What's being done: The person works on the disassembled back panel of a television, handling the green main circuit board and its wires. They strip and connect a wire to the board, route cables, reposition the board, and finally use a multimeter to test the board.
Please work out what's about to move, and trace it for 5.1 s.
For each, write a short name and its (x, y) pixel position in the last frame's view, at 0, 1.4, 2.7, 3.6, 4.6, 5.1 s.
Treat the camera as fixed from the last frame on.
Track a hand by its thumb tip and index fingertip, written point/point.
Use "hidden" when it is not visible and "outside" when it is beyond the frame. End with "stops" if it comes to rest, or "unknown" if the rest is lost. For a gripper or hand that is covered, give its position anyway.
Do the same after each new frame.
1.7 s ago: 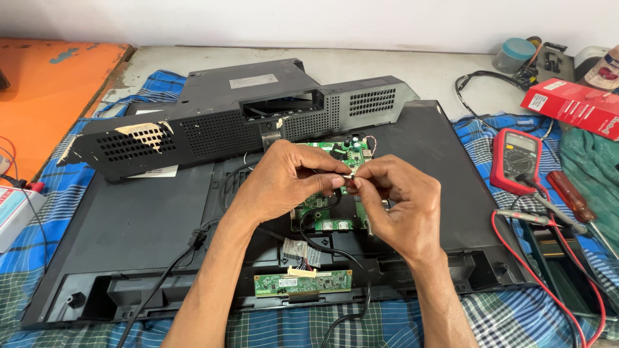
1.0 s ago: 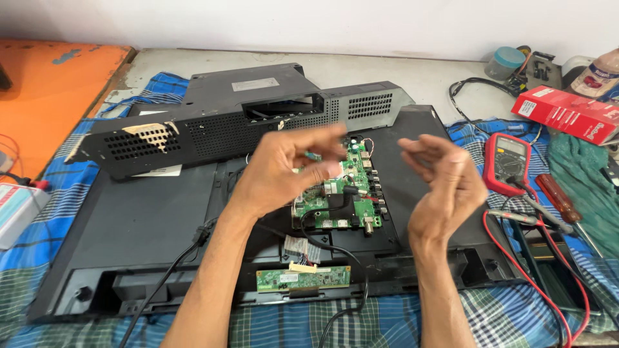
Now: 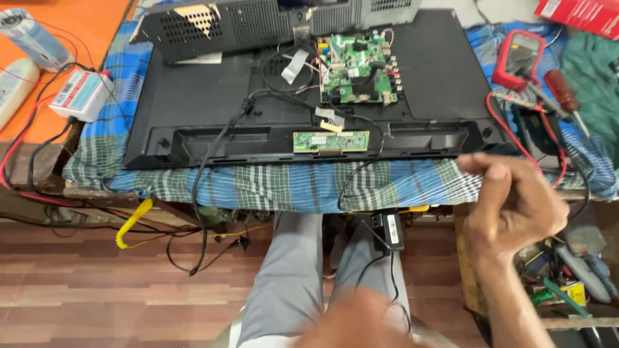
left hand: outside (290, 238)/(265, 259) (297, 242)/(304, 224) (296, 207)/(305, 178) (294, 198)/(308, 173) (295, 201)/(308, 173)
right hand: (506, 161)/(483, 162) (406, 255)/(480, 246) (396, 227)/(431, 192) (369, 211)/(396, 163) (372, 207)/(392, 164) (374, 207)/(394, 164)

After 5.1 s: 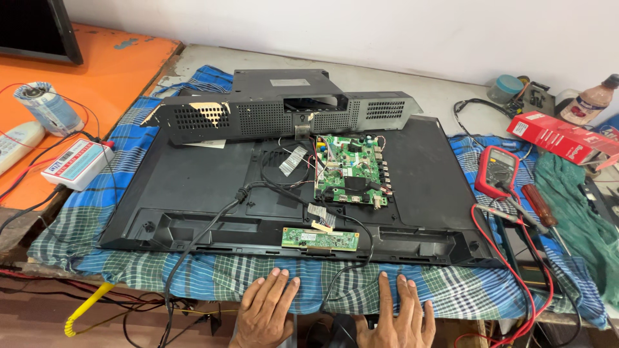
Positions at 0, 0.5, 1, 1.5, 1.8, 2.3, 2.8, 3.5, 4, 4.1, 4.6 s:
left hand: (276, 308)/(294, 280) (277, 308)/(295, 279) (278, 307)/(295, 279) (277, 306)/(294, 280) (277, 305)/(294, 280) (278, 305)/(294, 280) (278, 305)/(294, 280) (283, 320)/(295, 286) (309, 112)/(309, 114) (308, 117)/(307, 117) (302, 121)/(304, 118)
right hand: (361, 321)/(383, 275) (363, 323)/(384, 274) (364, 323)/(383, 274) (368, 320)/(383, 274) (370, 321)/(383, 276) (364, 321)/(382, 275) (364, 322)/(382, 274) (359, 325)/(383, 276) (381, 346)/(396, 293) outside/(398, 295) (385, 343)/(399, 295)

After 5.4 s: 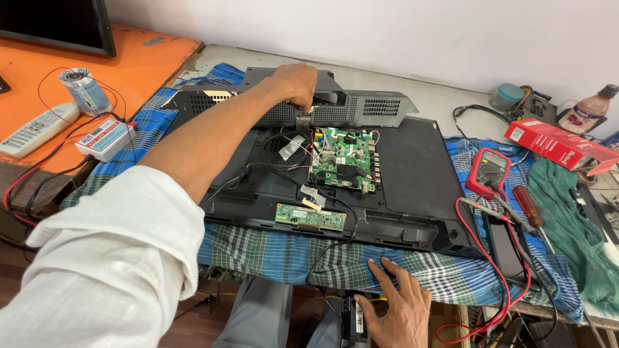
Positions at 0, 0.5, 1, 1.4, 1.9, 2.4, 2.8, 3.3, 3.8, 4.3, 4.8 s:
left hand: (300, 111)/(301, 102) (298, 110)/(299, 105) (300, 112)/(300, 104) (299, 112)/(299, 104) (298, 111)/(303, 102) (297, 110)/(299, 103) (294, 99)/(297, 92) (213, 175)/(215, 168) (231, 206)/(235, 196) (237, 207)/(244, 196) (236, 209)/(241, 198)
right hand: (357, 299)/(372, 262) (356, 298)/(371, 261) (355, 298)/(371, 261) (355, 297)/(370, 261) (356, 297)/(370, 261) (355, 297)/(370, 261) (360, 286)/(370, 258) (396, 243)/(404, 242) (386, 220)/(387, 231) (383, 218)/(384, 228) (381, 220)/(383, 230)

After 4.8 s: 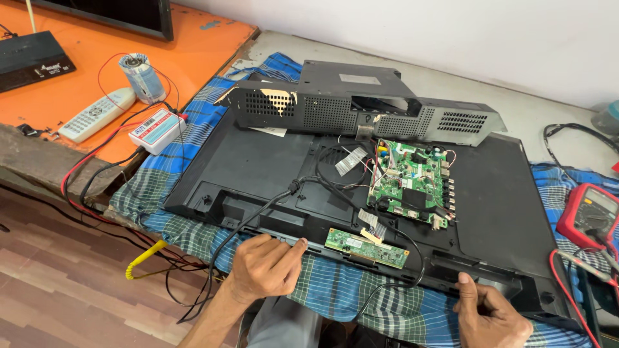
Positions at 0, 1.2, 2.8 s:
left hand: (294, 247)/(301, 237) (302, 247)/(319, 233) (307, 121)/(324, 137)

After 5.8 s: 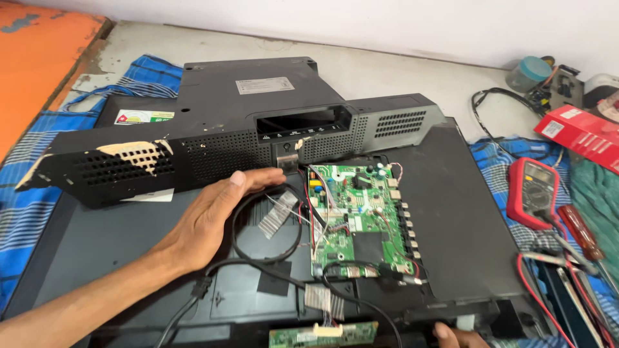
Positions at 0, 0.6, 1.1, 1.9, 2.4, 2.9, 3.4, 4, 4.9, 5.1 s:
left hand: (238, 172)/(277, 175) (255, 220)/(286, 197) (253, 234)/(291, 201) (239, 219)/(281, 196) (225, 218)/(278, 205) (213, 194)/(260, 188) (222, 189)/(266, 182) (239, 196)/(279, 187) (223, 197)/(271, 183) (221, 196)/(269, 182)
right hand: (440, 319)/(441, 328) outside outside outside (446, 346)/outside unknown

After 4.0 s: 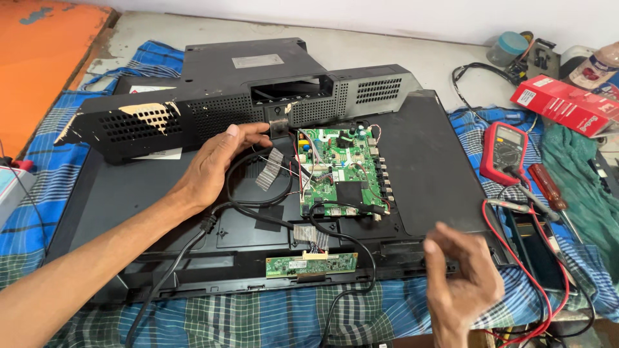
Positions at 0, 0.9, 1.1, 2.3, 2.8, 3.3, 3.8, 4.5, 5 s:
left hand: (234, 126)/(267, 129) (221, 125)/(260, 125) (220, 125)/(259, 124) (269, 115)/(258, 105) (273, 116)/(265, 97) (250, 136)/(268, 138) (237, 150)/(266, 155) outside/(8, 304) outside/(71, 313)
right hand: (426, 238)/(439, 226) (393, 214)/(397, 214) (401, 211)/(404, 209) (426, 215)/(437, 209) (429, 218)/(440, 212) (426, 221)/(439, 214) (421, 232)/(431, 221) (424, 239)/(430, 231) (471, 309)/(490, 295)

